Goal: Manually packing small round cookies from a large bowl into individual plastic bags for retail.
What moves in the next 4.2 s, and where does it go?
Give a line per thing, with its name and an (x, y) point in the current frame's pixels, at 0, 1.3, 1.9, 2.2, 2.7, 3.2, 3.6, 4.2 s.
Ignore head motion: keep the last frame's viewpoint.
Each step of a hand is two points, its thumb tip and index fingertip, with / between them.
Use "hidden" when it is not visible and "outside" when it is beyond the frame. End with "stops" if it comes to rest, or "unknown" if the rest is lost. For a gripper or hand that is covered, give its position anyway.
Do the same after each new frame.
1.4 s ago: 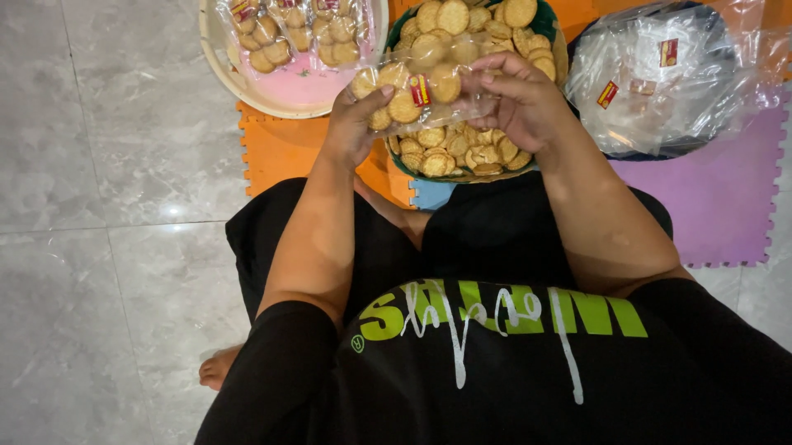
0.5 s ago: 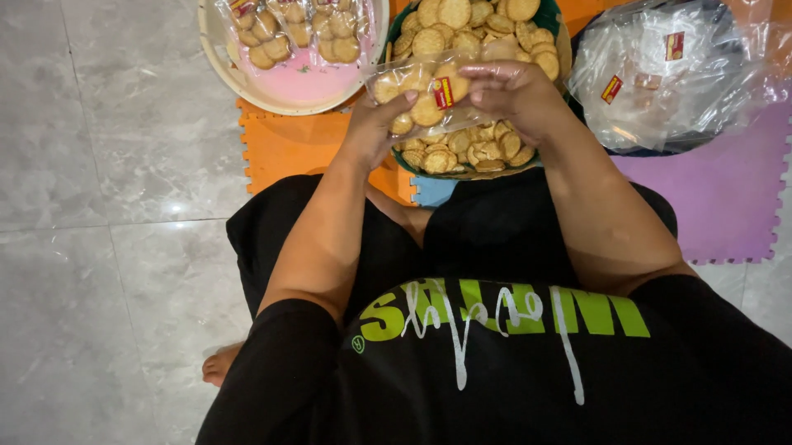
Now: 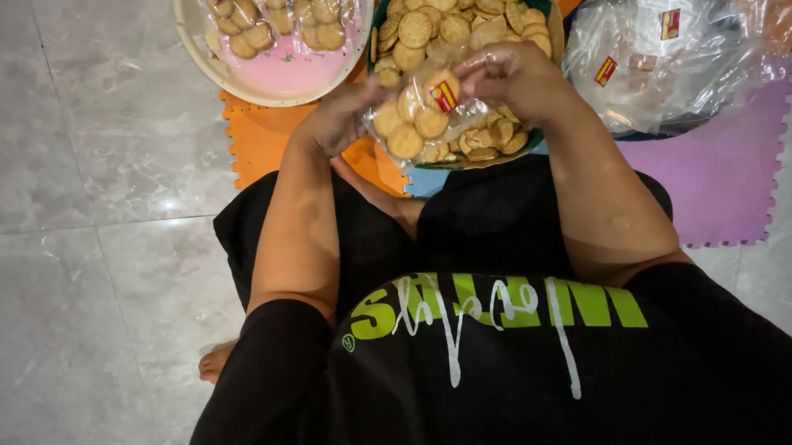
clear plastic cookie bag with red label: (429, 105) (414, 82) (448, 97) (447, 101) (444, 107) (444, 106) (442, 108) (437, 129)
small round cookie: hidden hidden (500, 27) (501, 35) (480, 70) (462, 100) (457, 107) hidden
left hand: (372, 82)/(396, 99) (420, 108)/(410, 85) (437, 125)/(439, 101) (433, 130)/(438, 102) (434, 134)/(439, 99) (434, 135)/(440, 106) (438, 129)/(442, 107) (442, 101)/(441, 88)
right hand: (469, 92)/(458, 74) (499, 127)/(505, 126) (516, 34)/(526, 8) (515, 39)/(518, 14) (485, 80)/(471, 71) (469, 97)/(461, 86) (464, 94)/(464, 87) (452, 91)/(457, 79)

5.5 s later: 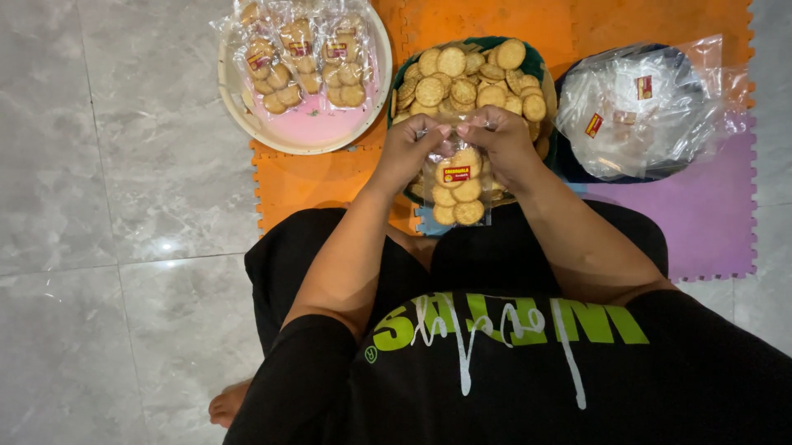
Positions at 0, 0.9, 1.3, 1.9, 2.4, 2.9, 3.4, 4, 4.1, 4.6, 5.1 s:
clear plastic cookie bag with red label: (458, 174) (457, 170) (450, 169) (455, 164) (457, 159) (458, 162) (458, 165) (462, 159) (462, 161) (441, 163) (382, 134)
left hand: (446, 131)/(446, 134) (444, 124)/(448, 126) (441, 121)/(443, 124) (452, 114)/(448, 115) (430, 105)/(432, 119) (445, 113)/(442, 120) (451, 117)/(441, 124) (426, 108)/(429, 122) (434, 113)/(434, 122) (417, 116)/(417, 123) (340, 85)/(346, 91)
right hand: (455, 128)/(466, 129) (474, 106)/(474, 122) (458, 119)/(465, 124) (457, 116)/(471, 120) (479, 99)/(488, 111) (457, 115)/(467, 121) (453, 118)/(466, 123) (475, 105)/(485, 115) (471, 105)/(479, 116) (457, 121)/(469, 125) (487, 109)/(482, 105)

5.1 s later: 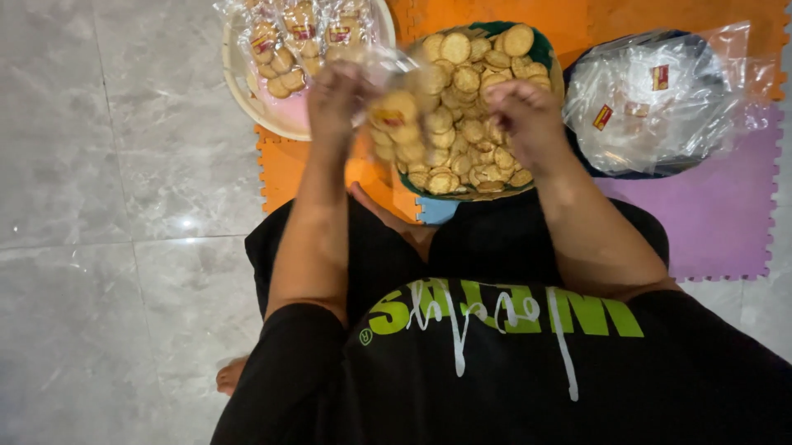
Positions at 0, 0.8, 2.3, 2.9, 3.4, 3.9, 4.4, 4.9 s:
clear plastic cookie bag with red label: (394, 114) (347, 143) stops
left hand: (352, 70)/(357, 76) (279, 65)/(246, 55) (297, 245)/(279, 238) (340, 216)/(301, 246) (337, 194)/(279, 193) (348, 197)/(294, 197) (367, 226)/(305, 228) (342, 222)/(288, 224)
right hand: (498, 98)/(494, 94) (503, 107)/(499, 102) (510, 32)/(530, 40) (463, 3)/outside (511, 77)/(511, 28) (474, 124)/(469, 107) (487, 118)/(481, 105) (497, 112)/(509, 82)

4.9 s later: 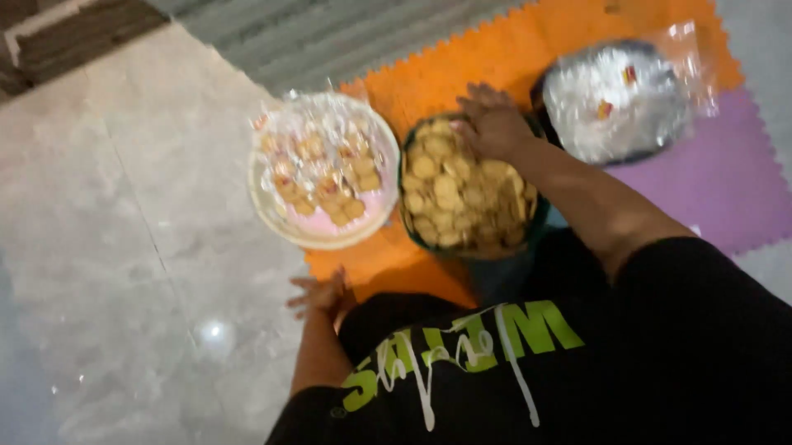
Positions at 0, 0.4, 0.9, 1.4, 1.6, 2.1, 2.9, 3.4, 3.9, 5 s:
clear plastic cookie bag with red label: (613, 108) (613, 108) (613, 108) (613, 108) (558, 95) (555, 94) (403, 178) (421, 215) stops
left hand: (342, 267)/(292, 282) (335, 248)/(309, 226) (326, 238)/(310, 216) (338, 250)/(327, 230) (345, 248)/(338, 239) (349, 211)/(348, 206) (386, 168)/(363, 125) (389, 158)/(456, 163) (372, 157)/(437, 150) (403, 163)/(446, 157)
right hand: (456, 127)/(460, 99) (479, 250)/(483, 233) (491, 227)/(503, 227) (565, 115)/(607, 85) (591, 112)/(604, 92) (602, 85)/(599, 76) (437, 193)/(424, 173) (439, 165)/(423, 135) (430, 163)/(419, 141) (429, 165)/(440, 158)

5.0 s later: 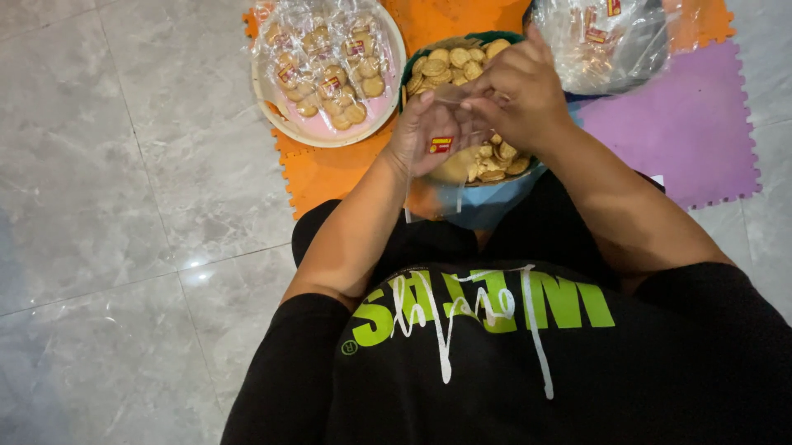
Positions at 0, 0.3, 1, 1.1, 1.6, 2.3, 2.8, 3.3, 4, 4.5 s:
clear plastic cookie bag with red label: (439, 151) (439, 149) (450, 119) (449, 127) (411, 131) (416, 136) (426, 144) (426, 153) (437, 126) (413, 103)
small round cookie: hidden hidden hidden hidden hidden hidden (472, 81) (438, 151) (418, 128) (387, 112)
left hand: (432, 96)/(484, 94) (428, 94)/(480, 91) (432, 122)/(451, 92) (416, 124)/(452, 110) (382, 127)/(416, 111) (378, 126)/(422, 129) (395, 129)/(440, 135) (407, 137)/(444, 154) (425, 149)/(425, 148) (391, 127)/(396, 125)
right hand: (463, 104)/(476, 95) (473, 99)/(468, 95) (466, 101)/(476, 93) (459, 111)/(485, 106) (475, 100)/(478, 96) (468, 117)/(471, 110) (483, 87)/(485, 63) (467, 124)/(457, 129) (466, 142)/(455, 131) (496, 73)/(489, 68)

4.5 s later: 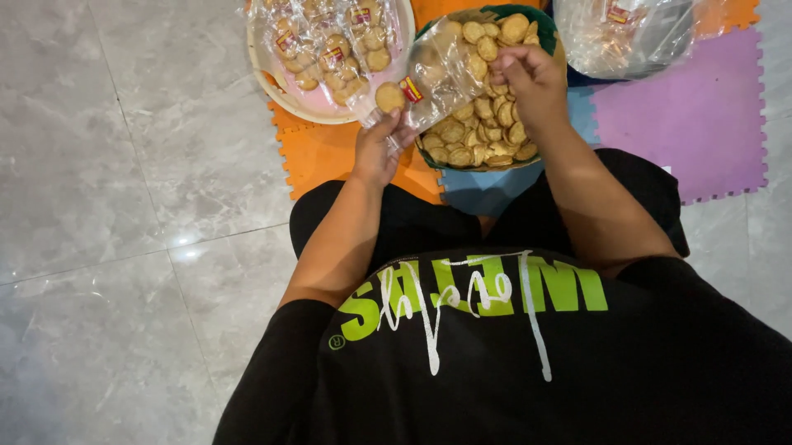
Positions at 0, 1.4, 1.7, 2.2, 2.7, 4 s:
clear plastic cookie bag with red label: (417, 89) (425, 99) (429, 105) (429, 105) (439, 116) (447, 111)
small round cookie: (390, 98) (397, 105) (399, 107) (401, 107) (410, 110) (421, 107)
small round cookie: hidden (503, 70) (498, 76) (480, 94) (458, 126) (443, 125)
left hand: (394, 114)/(399, 112) (398, 122)/(401, 115) (401, 124)/(402, 116) (403, 124)/(403, 123) (415, 124)/(408, 127) (419, 123)/(419, 136)
right hand: (507, 61)/(500, 56) (504, 73)/(512, 63) (502, 74)/(501, 63) (488, 84)/(489, 75) (459, 126)/(455, 101) (466, 130)/(460, 110)

